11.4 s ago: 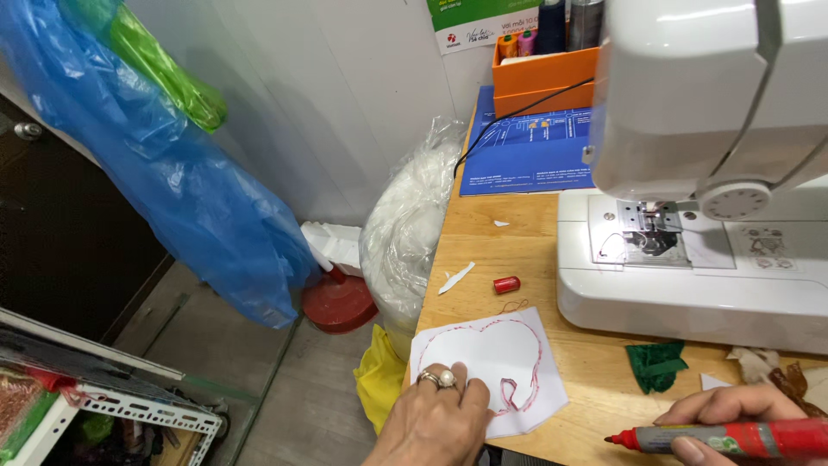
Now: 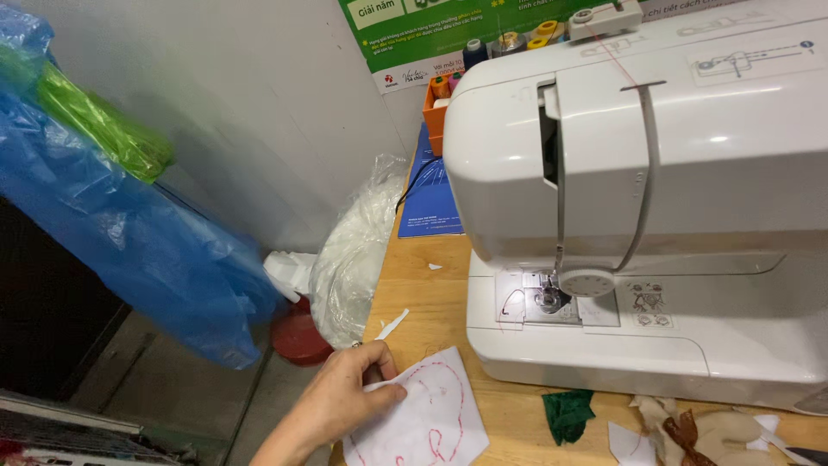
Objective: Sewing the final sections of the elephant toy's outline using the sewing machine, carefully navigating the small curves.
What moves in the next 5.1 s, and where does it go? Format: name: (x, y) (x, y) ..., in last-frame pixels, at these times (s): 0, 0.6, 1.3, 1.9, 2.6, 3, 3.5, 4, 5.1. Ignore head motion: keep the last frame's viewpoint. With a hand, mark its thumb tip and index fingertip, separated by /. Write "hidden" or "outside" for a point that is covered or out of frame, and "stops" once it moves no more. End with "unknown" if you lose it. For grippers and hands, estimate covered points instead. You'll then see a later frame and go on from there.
white fabric with red elephant outline: (420, 417) (415, 432) (406, 430) (434, 452) outside outside outside outside outside
left hand: (399, 401)/(389, 388) (383, 410)/(377, 387) (365, 423)/(375, 404) outside (441, 453)/(444, 412) outside/(426, 426) outside/(428, 447) outside/(427, 449) (436, 462)/(440, 420)

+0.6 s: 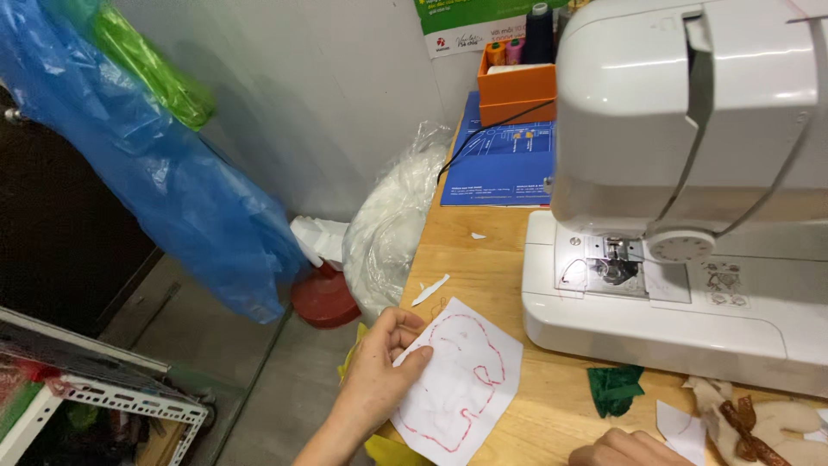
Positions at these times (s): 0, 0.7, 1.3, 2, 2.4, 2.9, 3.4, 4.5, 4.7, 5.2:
white fabric with red elephant outline: (457, 382) (447, 379) (472, 404) (503, 430) (509, 433) (516, 437) (518, 437) (528, 424) (527, 425) (560, 403)
left hand: (426, 358)/(421, 336) (407, 368)/(418, 352) (435, 427)/(437, 416) (486, 402)/(489, 365) (474, 420)/(471, 376) (493, 417)/(473, 395) (495, 414)/(473, 396) (479, 410)/(483, 373) (469, 394)/(477, 371) (476, 378)/(484, 368)

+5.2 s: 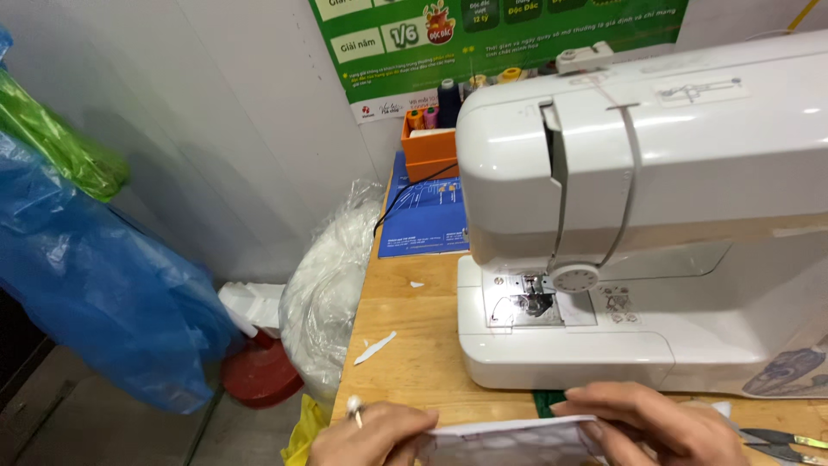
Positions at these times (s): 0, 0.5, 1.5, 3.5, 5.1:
white fabric with red elephant outline: (507, 444) (499, 358) (526, 327) (525, 302) (529, 309)
left hand: (426, 434)/(433, 421) (418, 342)/(432, 348) (509, 337)/(528, 311) (496, 309)/(508, 310) (485, 316)/(486, 336)
right hand: (587, 425)/(568, 408) (565, 380)/(555, 353) (576, 338)/(559, 307) (628, 286)/(633, 245) (683, 368)/(688, 356)

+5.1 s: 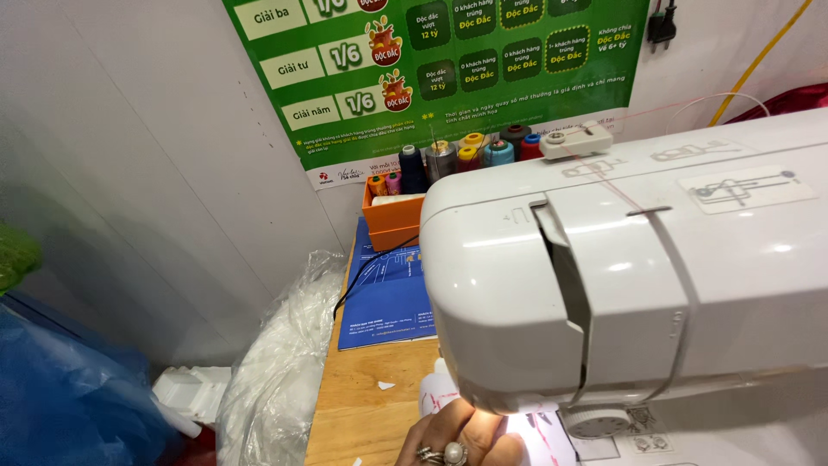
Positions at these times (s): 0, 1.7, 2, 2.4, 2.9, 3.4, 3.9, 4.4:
left hand: (470, 441)/outside (475, 446)/(466, 451) (479, 461)/outside (493, 458)/(496, 461) outside/(500, 455) outside/(501, 462) (499, 455)/(484, 434) (519, 434)/(511, 445)

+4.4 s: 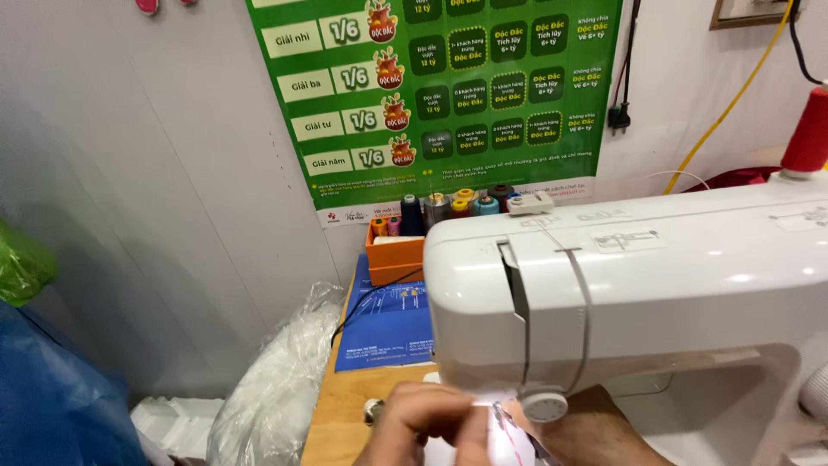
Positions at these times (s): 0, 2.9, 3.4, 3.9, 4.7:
white fabric with red elephant outline: (498, 434) (464, 416) (464, 416) (474, 414) (474, 422)
left hand: (483, 406)/(476, 410) (491, 448)/(494, 443) (495, 445)/(496, 441) (493, 436)/(495, 443) (483, 431)/(493, 428)

